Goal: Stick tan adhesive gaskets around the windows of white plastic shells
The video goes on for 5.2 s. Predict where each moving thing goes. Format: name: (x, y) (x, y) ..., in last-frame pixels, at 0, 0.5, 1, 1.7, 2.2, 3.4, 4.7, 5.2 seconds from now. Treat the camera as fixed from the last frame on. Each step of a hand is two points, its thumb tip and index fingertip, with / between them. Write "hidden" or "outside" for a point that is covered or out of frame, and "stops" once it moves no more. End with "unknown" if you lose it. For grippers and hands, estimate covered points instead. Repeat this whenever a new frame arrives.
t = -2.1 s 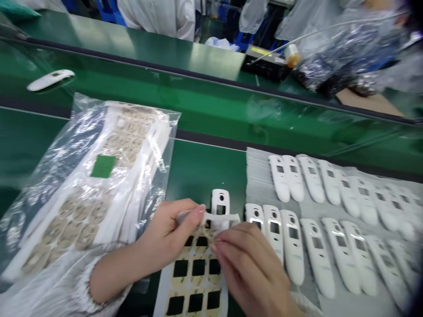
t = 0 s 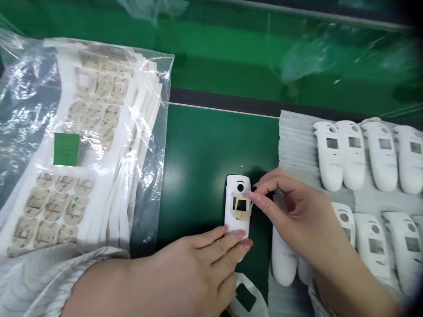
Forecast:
white plastic shell: (237, 211) (237, 211) (237, 210) (237, 209) (237, 209) (236, 208) (237, 219) (238, 233)
tan adhesive gasket: (242, 207) (237, 204) (235, 205) (234, 204) (237, 203) (237, 202) (239, 208) (241, 215)
left hand: (233, 301)/(232, 274) (234, 310)/(233, 272) (236, 315)/(236, 270) (237, 308)/(236, 271) (235, 299)/(237, 271) (234, 298)/(232, 274) (226, 291)/(227, 273) (226, 285)/(224, 276)
right hand: (251, 191)/(257, 199) (250, 194)/(255, 198) (248, 194)/(254, 199) (247, 194)/(254, 199) (247, 194)/(251, 196) (237, 198)/(252, 197) (239, 189)/(250, 178) (234, 187)/(243, 178)

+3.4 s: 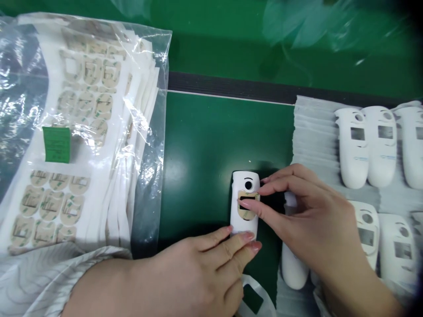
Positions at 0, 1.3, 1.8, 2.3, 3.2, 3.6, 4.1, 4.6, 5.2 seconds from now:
white backing sheet of tan gaskets: (254, 301) (254, 301) (254, 301) outside outside outside outside outside outside
white plastic shell: (245, 210) (248, 229) (250, 251) hidden hidden hidden hidden hidden hidden
tan adhesive gasket: (247, 205) (249, 210) (250, 217) hidden hidden hidden hidden hidden hidden
tan adhesive gasket: hidden hidden hidden hidden hidden hidden hidden (239, 290) (221, 289)
left hand: (241, 304)/(239, 276) (232, 296)/(233, 276) (232, 290)/(230, 278) (226, 242)/(194, 260) unknown
right hand: (245, 197)/(262, 196) (247, 187)/(259, 175) (242, 185)/(252, 175) unknown

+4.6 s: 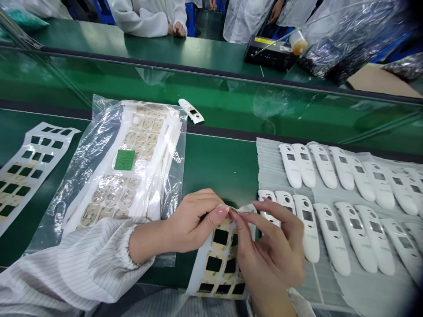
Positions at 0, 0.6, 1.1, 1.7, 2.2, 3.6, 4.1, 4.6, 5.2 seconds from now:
white backing sheet of tan gaskets: (218, 257) (218, 258) (228, 249) (226, 300) (240, 259) stops
white plastic shell: (267, 204) (267, 204) (267, 204) (264, 212) (221, 200) (218, 193) (217, 190) (215, 186) (216, 184)
tan adhesive gasket: (231, 213) (224, 214) (295, 233) (262, 187) (237, 167) (211, 178) (211, 179) (212, 179) (216, 181)
left hand: (226, 211)/(234, 223) (222, 199)/(224, 219) (222, 200)/(229, 207) (240, 267)/(234, 283) (223, 257)/(223, 248) (227, 257)/(230, 237) (227, 254)/(230, 232) (225, 248)/(230, 232) (226, 257)/(225, 239)
right hand: (240, 213)/(242, 216) (229, 227)/(224, 227) (276, 228)/(287, 235) (260, 219)/(260, 194) (235, 191)/(244, 174) (222, 182)/(232, 189) stops

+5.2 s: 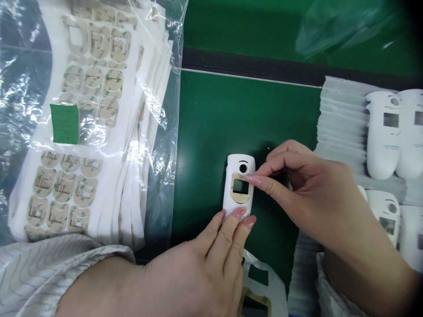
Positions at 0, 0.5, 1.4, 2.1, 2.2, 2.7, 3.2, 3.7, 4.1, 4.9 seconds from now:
white backing sheet of tan gaskets: (262, 291) (262, 291) hidden hidden hidden hidden hidden outside (250, 284) (253, 309)
white plastic shell: (239, 191) (236, 189) outside stops
white plastic shell: outside outside outside (353, 238) (348, 230) (230, 184) (230, 161) stops
left hand: (239, 286)/(239, 249) (237, 278)/(240, 244) unknown
right hand: (244, 174)/(256, 179) (242, 175)/(262, 153) unknown

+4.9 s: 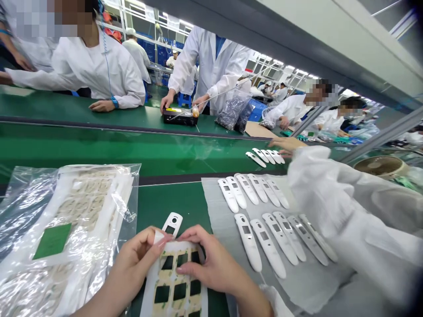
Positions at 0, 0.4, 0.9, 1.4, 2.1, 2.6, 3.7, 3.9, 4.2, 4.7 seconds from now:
white backing sheet of tan gaskets: (176, 282) (169, 306) outside outside outside outside outside stops
white plastic shell: (171, 228) (171, 228) (171, 228) (171, 228) (171, 228) (171, 228) (184, 244) stops
tan adhesive gasket: hidden hidden hidden hidden (173, 263) (182, 291) (179, 234) stops
left hand: (166, 235)/(155, 254) (167, 240)/(156, 254) (170, 243)/(158, 255) (172, 247)/(178, 244) (171, 246)/(172, 254) (167, 235)/(160, 253) (171, 301)/(175, 295) stops
right hand: (178, 272)/(181, 240) (181, 257)/(183, 255) (174, 264)/(173, 256) (181, 257)/(180, 259) (183, 258)/(183, 259) (194, 278)/(192, 286) (178, 224)/(188, 228) stops

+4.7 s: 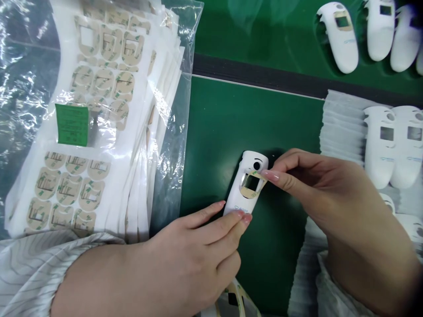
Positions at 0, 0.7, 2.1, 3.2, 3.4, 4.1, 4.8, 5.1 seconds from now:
white backing sheet of tan gaskets: (233, 301) (233, 301) (233, 301) (233, 301) (233, 301) (233, 301) outside outside
white plastic shell: (246, 188) (246, 188) (247, 198) (244, 202) (240, 197) (231, 181) (238, 188) (238, 188)
tan adhesive gasket: (251, 185) (251, 184) (249, 184) (247, 188) (242, 183) (237, 166) (248, 192) (248, 192)
left hand: (229, 267)/(233, 253) (228, 266)/(232, 253) (219, 234)/(215, 240) (210, 231)/(215, 237) (213, 228)/(217, 231) (224, 197)/(217, 192) (236, 273)/(215, 270) unknown
right hand: (263, 171)/(272, 179) (261, 169)/(270, 181) (262, 169)/(270, 181) (238, 168)/(256, 164) (239, 159)/(249, 153) (243, 154)/(252, 136) (295, 184)/(289, 162) outside/(264, 274)

